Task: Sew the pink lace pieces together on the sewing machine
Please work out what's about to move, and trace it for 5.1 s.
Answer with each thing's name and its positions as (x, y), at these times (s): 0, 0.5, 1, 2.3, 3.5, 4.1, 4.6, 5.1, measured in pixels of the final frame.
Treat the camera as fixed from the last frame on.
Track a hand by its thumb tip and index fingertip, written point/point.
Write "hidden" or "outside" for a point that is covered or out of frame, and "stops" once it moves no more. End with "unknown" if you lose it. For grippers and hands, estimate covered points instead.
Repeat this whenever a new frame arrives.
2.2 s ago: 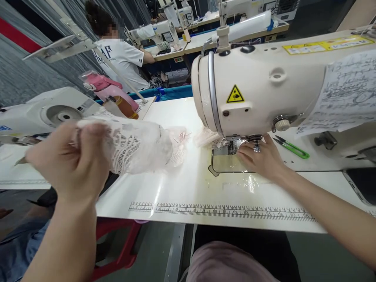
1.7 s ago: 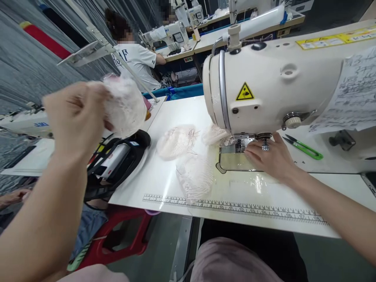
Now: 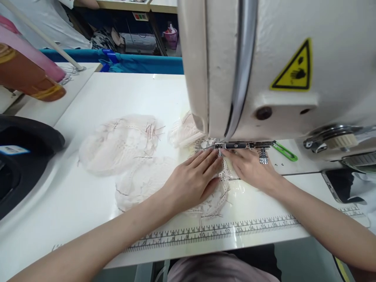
pink lace piece: (211, 190) (210, 190) (211, 189) (216, 168) (213, 162) (213, 160) (210, 159) (211, 158)
left hand: (219, 179)/(223, 159) (219, 177)/(223, 157) (220, 177)/(223, 156) (217, 188)/(212, 181) (210, 181)/(220, 175) (214, 179)/(224, 171) (199, 176)/(212, 167) (200, 171)/(212, 162)
right hand: (236, 159)/(222, 151) (236, 156)/(223, 149) (238, 158)/(225, 146) (230, 181)/(233, 180) (231, 174)/(223, 176) (232, 168)/(225, 169) (222, 173)/(214, 177) (225, 167)/(216, 173)

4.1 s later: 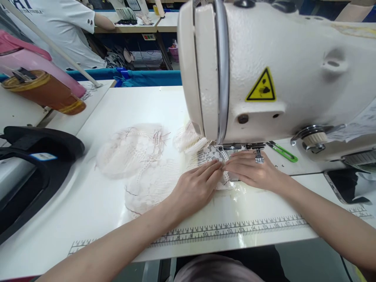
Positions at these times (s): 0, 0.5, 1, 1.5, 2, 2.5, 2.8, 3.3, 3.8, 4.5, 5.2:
pink lace piece: (214, 162) (212, 161) (212, 160) (214, 160) (215, 158) (208, 153) (205, 150) (205, 149) (204, 147) stops
left hand: (215, 179)/(224, 172) (201, 177)/(213, 169) (203, 173)/(213, 164) (214, 174)/(220, 157) (216, 171)/(222, 157) (213, 170)/(219, 167) (209, 168)/(215, 166) (211, 171)/(219, 157) (212, 170)/(219, 157) (216, 170)/(222, 156) (211, 170)/(220, 159)
right hand: (232, 169)/(226, 170) (223, 174)/(215, 179) (226, 169)/(217, 174) (229, 164)/(221, 168) (233, 160)/(225, 164) (231, 163)/(220, 164) (226, 165)/(218, 168) (224, 168)/(218, 172) (226, 166)/(220, 170) (231, 161)/(222, 163) (232, 160)/(223, 161)

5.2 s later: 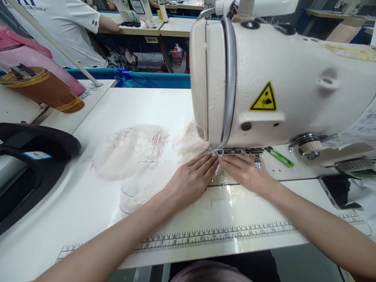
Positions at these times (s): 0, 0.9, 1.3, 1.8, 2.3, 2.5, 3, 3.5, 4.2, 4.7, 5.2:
pink lace piece: (203, 147) (199, 148) (197, 147) (197, 145) (197, 143) (197, 142) (197, 147) (198, 147) (199, 146) (201, 147) (205, 141)
bunched pale pink lace: (188, 137) (188, 137) (188, 137) (188, 137) (188, 137) (188, 137) (188, 137) (188, 137) (188, 137) (188, 137) (190, 112)
left hand: (211, 174)/(220, 163) (211, 172)/(216, 159) (211, 170)/(216, 158) (211, 171)/(215, 157) (212, 171)/(218, 158) (213, 170)/(217, 157) (210, 172)/(217, 161) (213, 170)/(215, 158) (215, 170)/(215, 156) (205, 161)/(204, 158) (189, 127)/(188, 124)
right hand: (231, 164)/(222, 164) (227, 167)/(218, 170) (227, 166)/(218, 169) (230, 164)/(217, 165) (230, 162)/(219, 160) (228, 161)/(218, 158) (223, 171)/(220, 165) (221, 170)/(218, 159) (223, 165)/(223, 157) (230, 163)/(228, 156) (233, 162)/(230, 157)

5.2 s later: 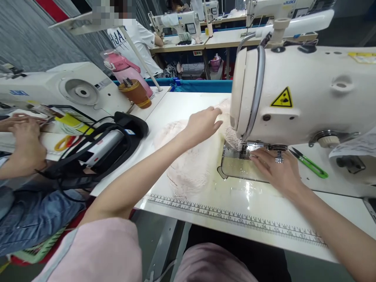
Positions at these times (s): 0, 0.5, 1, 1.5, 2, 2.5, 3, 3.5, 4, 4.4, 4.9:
pink lace piece: (189, 172) (233, 193) (246, 195) (239, 181) (236, 170) (236, 164) (235, 164) (229, 158) (233, 156) (236, 155) (236, 157)
left hand: (220, 122)/(219, 120) (227, 223)/(237, 218) (237, 185)/(237, 182) (242, 177)/(250, 167) (238, 166)/(245, 155) (237, 163)/(244, 153) (237, 163)/(245, 153) (220, 201)/(227, 189) (233, 168)/(233, 160) (231, 158)/(234, 164) (229, 169)/(242, 157)
right hand: (254, 158)/(252, 153) (253, 158)/(250, 155) (250, 161)/(245, 156) (262, 159)/(249, 161) (257, 160)/(246, 159) (255, 161)/(246, 157) (255, 160)/(246, 156) (262, 162)/(246, 162) (248, 165)/(243, 167) (250, 162)/(242, 168) (247, 164)/(238, 168)

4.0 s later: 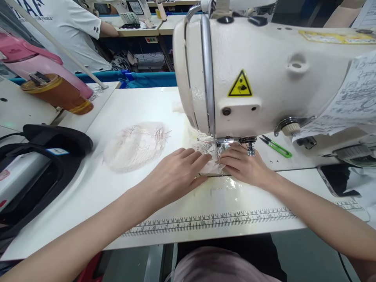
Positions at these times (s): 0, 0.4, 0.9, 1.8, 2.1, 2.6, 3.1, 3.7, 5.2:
pink lace piece: (206, 158) (210, 157) (211, 159) (211, 157) (212, 157) (208, 155) (206, 150) (206, 148) (204, 143)
left hand: (209, 171)/(208, 162) (205, 160)/(210, 165) (207, 170)/(218, 155) (208, 169)/(218, 152) (211, 167)/(219, 153) (207, 166)/(219, 156) (201, 163)/(214, 155) (208, 164)/(214, 152) (214, 163)/(218, 155)
right hand: (225, 163)/(221, 166) (227, 160)/(220, 167) (224, 162)/(216, 168) (227, 160)/(220, 165) (228, 158)/(221, 161) (226, 160)/(218, 162) (224, 161)/(216, 164) (226, 160)/(218, 163) (227, 156)/(219, 155)

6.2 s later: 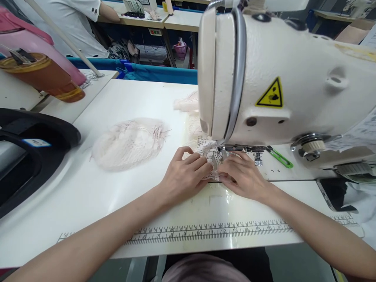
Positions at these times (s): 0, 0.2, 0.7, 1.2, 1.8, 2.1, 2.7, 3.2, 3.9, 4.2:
pink lace piece: (210, 157) (209, 157) (207, 158) (207, 160) (208, 160) (210, 160) (211, 161) (207, 154) (200, 145) (200, 143)
left hand: (208, 169)/(209, 172) (212, 172)/(207, 176) (211, 177)/(220, 159) (208, 176)/(219, 159) (209, 175)/(219, 157) (212, 176)/(221, 157) (214, 177)/(222, 157) (212, 171)/(214, 165) (209, 165)/(212, 160) (211, 167)/(216, 156)
right hand: (223, 174)/(219, 174) (219, 178)/(218, 177) (221, 179)/(215, 182) (218, 179)/(213, 182) (223, 176)/(216, 180) (229, 171)/(220, 178) (231, 164)/(226, 165) (226, 169)/(218, 172) (226, 164)/(216, 167) (226, 161)/(217, 162)

